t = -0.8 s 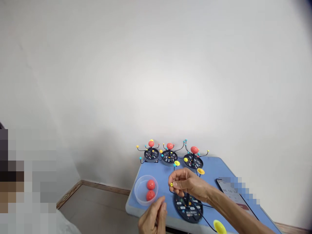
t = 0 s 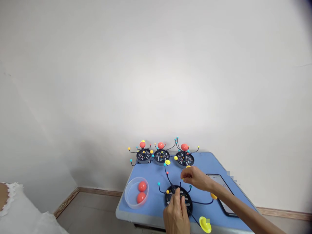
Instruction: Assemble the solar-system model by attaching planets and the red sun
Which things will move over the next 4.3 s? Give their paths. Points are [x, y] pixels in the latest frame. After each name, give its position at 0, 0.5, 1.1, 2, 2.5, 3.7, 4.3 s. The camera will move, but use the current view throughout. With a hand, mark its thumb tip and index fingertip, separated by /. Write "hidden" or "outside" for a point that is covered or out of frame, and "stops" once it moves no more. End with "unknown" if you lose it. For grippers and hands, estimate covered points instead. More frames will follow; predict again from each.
solar-system model with black round base: [178, 200] [178, 199] [178, 200] [177, 201] [177, 201] [177, 200] [172, 203]
left hand: [179, 198]/[179, 188] [181, 197]/[178, 184] [176, 196]/[177, 185] [178, 195]/[179, 187] [176, 195]/[179, 190] [174, 194]/[178, 187] [135, 201]/[138, 196]
right hand: [185, 180]/[183, 182] [184, 180]/[179, 183] [185, 182]/[179, 185] [184, 181]/[180, 186] [183, 181]/[182, 188] [185, 182]/[184, 187] [160, 175]/[160, 179]

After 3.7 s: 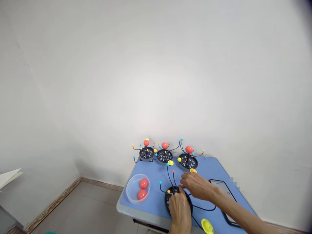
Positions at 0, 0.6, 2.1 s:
red sun half-shell: [142, 194] [142, 195] [157, 226]
red sun half-shell: [144, 184] [144, 184] [143, 190]
left hand: [175, 194]/[180, 189] [137, 196]/[140, 192] [139, 194]/[146, 192]
right hand: [187, 184]/[186, 189] [163, 174]/[163, 178] outside/[155, 211]

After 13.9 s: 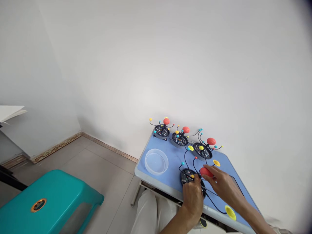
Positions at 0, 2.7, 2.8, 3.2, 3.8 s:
left hand: [197, 181]/[198, 178] [195, 179]/[192, 169] [195, 180]/[192, 169] [200, 176]/[193, 166] [198, 175]/[194, 168]

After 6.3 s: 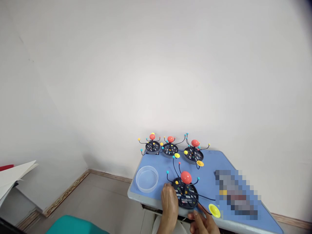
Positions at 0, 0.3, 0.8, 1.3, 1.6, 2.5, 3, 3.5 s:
solar-system model with black round base: [185, 193] [186, 195] [174, 190] [146, 178] [146, 179] [148, 178] [148, 177] [150, 178]
red sun half-shell: [187, 177] [186, 179] [174, 174] [145, 165] [146, 165] [147, 164] stops
red sun half-shell: [185, 176] [184, 178] [173, 173] [144, 164] [145, 163] [146, 163] stops
left hand: [168, 187]/[172, 188] [169, 188]/[174, 189] [157, 185]/[163, 186] [133, 179]/[138, 180] [133, 179]/[138, 180] [136, 178]/[139, 179] [135, 179]/[139, 181] [138, 180]/[141, 182]

